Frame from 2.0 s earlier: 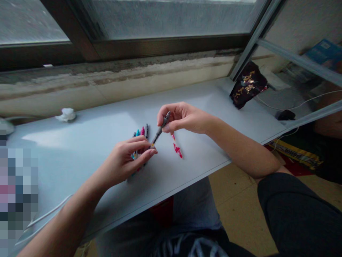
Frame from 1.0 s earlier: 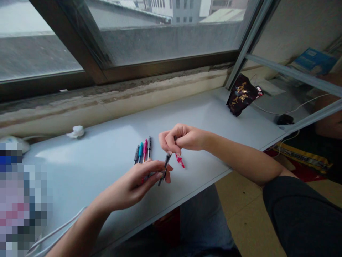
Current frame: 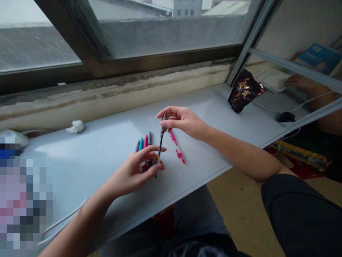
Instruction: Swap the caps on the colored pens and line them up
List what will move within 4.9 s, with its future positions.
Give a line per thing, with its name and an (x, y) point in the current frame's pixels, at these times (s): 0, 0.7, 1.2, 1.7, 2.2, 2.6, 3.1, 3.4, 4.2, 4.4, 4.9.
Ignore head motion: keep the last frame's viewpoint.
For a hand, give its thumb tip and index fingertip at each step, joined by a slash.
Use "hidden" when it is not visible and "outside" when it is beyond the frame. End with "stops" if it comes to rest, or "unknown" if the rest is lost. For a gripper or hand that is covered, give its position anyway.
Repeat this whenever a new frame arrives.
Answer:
gray-grip black gel pen: (160, 146) (156, 146) (155, 150) (154, 148) (152, 147) (154, 148) (165, 151) stops
left hand: (161, 164)/(165, 152) (158, 156)/(162, 149) (158, 155)/(157, 149) (155, 154)/(156, 147) (154, 152)/(156, 145) (155, 154)/(157, 138) (169, 172)/(171, 170) (170, 173)/(172, 169) (168, 170)/(172, 170) stops
right hand: (159, 126)/(158, 119) (159, 133)/(159, 124) (157, 135)/(165, 134) (160, 137)/(168, 135) (162, 135)/(173, 137) (159, 131)/(177, 135) (161, 133)/(171, 137) (161, 134)/(168, 140) stops

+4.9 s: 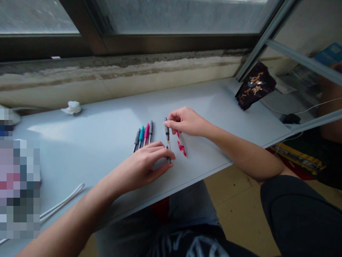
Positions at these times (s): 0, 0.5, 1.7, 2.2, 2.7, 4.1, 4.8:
gray-grip black gel pen: (150, 139) (150, 139) (151, 140) (156, 132) (163, 138) (153, 128) (157, 132)
left hand: (170, 162)/(174, 164) (170, 162)/(175, 164) (156, 144)/(147, 147) (154, 140)/(150, 144) (160, 147)/(159, 153) (150, 137)/(149, 136) (153, 145)/(151, 149)
right hand: (164, 125)/(170, 130) (164, 126)/(170, 130) (164, 127)/(168, 128) (153, 129)/(168, 132) (155, 129)/(178, 137) (165, 117)/(168, 111) (168, 104)/(172, 100)

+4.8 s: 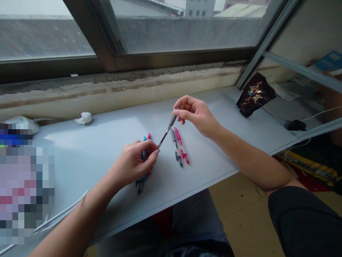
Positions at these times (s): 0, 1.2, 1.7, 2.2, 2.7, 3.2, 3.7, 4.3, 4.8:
gray-grip black gel pen: (162, 141) (160, 144) (160, 145) (160, 144) (162, 149) (172, 151) (171, 153) (172, 153) (172, 150)
left hand: (158, 153)/(156, 157) (159, 149)/(157, 152) (160, 150)/(160, 151) (160, 148)/(160, 147) (163, 153)/(165, 143) (173, 174)/(180, 164) (173, 179)/(178, 172) (172, 176)/(179, 167) (171, 171)/(177, 167)
right hand: (172, 115)/(175, 110) (164, 131)/(177, 131) (166, 126)/(181, 135) (162, 126)/(186, 137) (164, 133)/(184, 138) (160, 127)/(183, 138) (160, 136)/(176, 142) (163, 138)/(176, 144) (160, 136)/(168, 123)

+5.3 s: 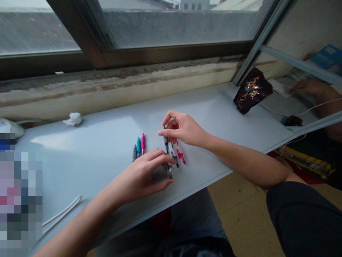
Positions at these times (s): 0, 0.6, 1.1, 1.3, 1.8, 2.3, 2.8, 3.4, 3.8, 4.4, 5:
magenta gel pen: (143, 149) (143, 149) (143, 149) (143, 149) (143, 149) (143, 149) (144, 155) (148, 152) (158, 149) (161, 142) (161, 146)
pink gel pen with red clip: (179, 149) (179, 149) (179, 149) (179, 149) (179, 149) (177, 148) (185, 150) (189, 152) stops
left hand: (169, 176)/(175, 167) (168, 175)/(173, 169) (166, 172)/(171, 170) (169, 176)/(172, 169) (168, 170)/(173, 160) (165, 161)/(165, 157) (148, 150)/(139, 154) (153, 148)/(146, 155) (157, 153)/(159, 158) (157, 148)/(157, 149) (159, 152)/(158, 149)
right hand: (154, 136)/(164, 127) (158, 139)/(160, 127) (157, 139)/(159, 126) (157, 139)/(160, 128) (167, 131)/(169, 126) (169, 135)/(168, 131) (164, 140)/(172, 140) (156, 144)/(173, 144) (150, 159)/(178, 153) (155, 130)/(181, 138) (152, 138)/(176, 145)

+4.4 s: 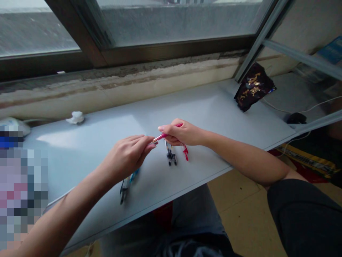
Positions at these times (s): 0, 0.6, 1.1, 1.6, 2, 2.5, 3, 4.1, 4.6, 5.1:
magenta gel pen: (157, 139) (158, 143) (164, 154) (156, 145) (154, 139) (151, 139) (146, 137) (144, 135) (147, 135) (149, 137)
left hand: (155, 145)/(155, 146) (157, 149)/(157, 147) (164, 158)/(158, 172) (156, 151)/(151, 161) (153, 146)/(150, 151) (152, 146)/(153, 150) (150, 146)/(153, 152) (151, 145)/(154, 151) (152, 144)/(153, 149) (153, 144)/(154, 148)
right hand: (152, 128)/(179, 136) (149, 136)/(174, 142) (155, 149)/(183, 142) (156, 135)/(176, 140) (160, 133)/(166, 132) (160, 133)/(163, 127) (158, 123)/(158, 115) (157, 121)/(161, 117) (161, 127)/(161, 120) (154, 120)/(173, 128)

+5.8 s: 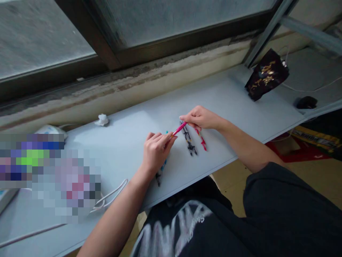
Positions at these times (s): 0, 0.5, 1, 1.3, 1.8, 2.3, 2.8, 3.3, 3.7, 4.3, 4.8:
magenta gel pen: (174, 134) (171, 133) (172, 135) (171, 136) (171, 139) (176, 138) (179, 141) (179, 136) stops
left hand: (176, 137)/(174, 137) (175, 137)/(172, 137) (178, 136)/(168, 120) (173, 145)/(176, 144) (177, 150)/(177, 150) (178, 154)/(182, 149) (183, 158)/(187, 156) (181, 153)/(186, 152) stops
right hand: (177, 120)/(195, 127) (176, 120)/(188, 127) (184, 129)/(184, 126) (178, 132)/(175, 124) (175, 132)/(170, 121) (179, 124)/(180, 131) (173, 133)/(182, 138) (172, 128)/(180, 133) stops

